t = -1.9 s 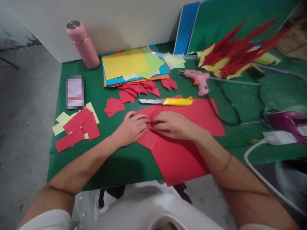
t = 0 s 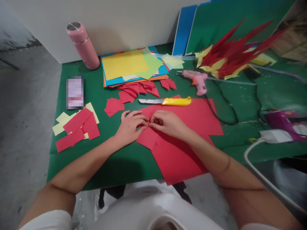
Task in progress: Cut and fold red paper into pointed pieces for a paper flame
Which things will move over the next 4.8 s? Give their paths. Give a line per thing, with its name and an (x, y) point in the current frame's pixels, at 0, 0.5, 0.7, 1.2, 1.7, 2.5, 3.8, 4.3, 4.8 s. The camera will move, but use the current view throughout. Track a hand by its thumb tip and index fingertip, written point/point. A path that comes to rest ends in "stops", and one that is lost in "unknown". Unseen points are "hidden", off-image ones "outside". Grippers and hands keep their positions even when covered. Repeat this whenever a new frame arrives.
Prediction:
left hand: (144, 125)/(147, 127) (142, 127)/(146, 130) (140, 127)/(147, 131) (145, 132)/(154, 134) (144, 134)/(157, 131) (151, 135)/(156, 132) (149, 133)/(155, 127) (145, 126)/(148, 121) (145, 126)/(148, 117)
right hand: (149, 123)/(154, 125) (159, 122)/(160, 123) (159, 120)/(162, 122) (159, 113)/(157, 111) (154, 114)/(152, 111) (153, 115)/(153, 112) (151, 115)/(149, 117) stops

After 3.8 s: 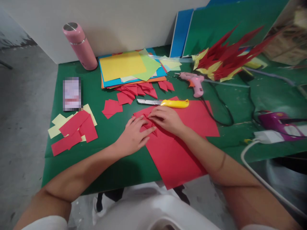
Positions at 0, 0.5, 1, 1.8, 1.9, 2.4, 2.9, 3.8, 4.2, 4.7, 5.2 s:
left hand: (148, 135)/(154, 129) (143, 128)/(147, 123) (144, 128)/(147, 119) (144, 128)/(146, 118) (144, 128)/(146, 118) (143, 127)/(147, 117) (144, 127)/(147, 117) (144, 127)/(147, 118) (142, 125)/(145, 120) (135, 125)/(145, 124) (132, 124)/(144, 121)
right hand: (149, 117)/(147, 119) (149, 116)/(147, 120) (151, 116)/(147, 119) (151, 116)/(147, 119) (151, 116)/(147, 119) (154, 115)/(148, 118) (157, 116)/(149, 118) (157, 113)/(149, 110) (152, 125)/(148, 117) (157, 116)/(150, 119) (157, 116)/(151, 122)

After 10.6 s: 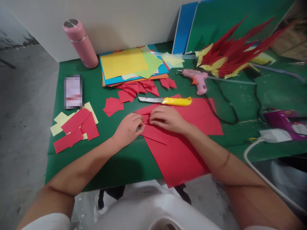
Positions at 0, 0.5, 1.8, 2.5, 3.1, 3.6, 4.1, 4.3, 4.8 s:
small folded red paper piece: (146, 119) (146, 119) (146, 119) (146, 119) (146, 119) (148, 118) (149, 118) (150, 119) (154, 124)
left hand: (144, 123)/(143, 127) (144, 122)/(144, 122) (142, 121)/(144, 123) (142, 121)/(145, 125) (139, 125)/(144, 128) (145, 125)/(147, 126) (144, 124)/(147, 120) (144, 124)/(149, 120) (144, 126)/(152, 122)
right hand: (150, 121)/(150, 123) (149, 119)/(149, 121) (149, 118)/(149, 120) (149, 118)/(150, 121) (149, 118)/(153, 122) (156, 110)/(151, 112) (156, 111)/(149, 111) (153, 113)/(149, 113) (152, 115)/(155, 118)

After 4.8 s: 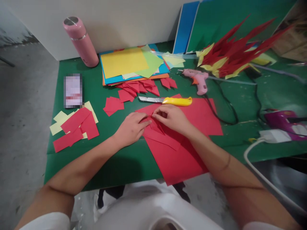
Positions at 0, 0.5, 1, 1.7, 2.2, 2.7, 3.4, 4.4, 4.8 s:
right hand: (152, 115)/(155, 118) (154, 116)/(155, 118) (153, 117)/(155, 118) (154, 118)/(155, 120) (153, 120)/(153, 121) (155, 121)/(153, 121) stops

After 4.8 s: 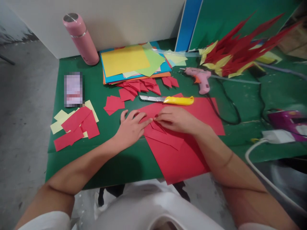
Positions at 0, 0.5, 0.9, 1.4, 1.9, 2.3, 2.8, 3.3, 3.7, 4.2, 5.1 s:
right hand: (158, 120)/(155, 122) (157, 119)/(150, 118) (155, 119)/(148, 116) (154, 120)/(148, 117) (155, 120)/(148, 117) (154, 120)/(147, 117) (162, 120)/(152, 120) (166, 120)/(163, 125) (157, 117)/(157, 115) (156, 118)/(156, 114) (154, 116)/(155, 118)

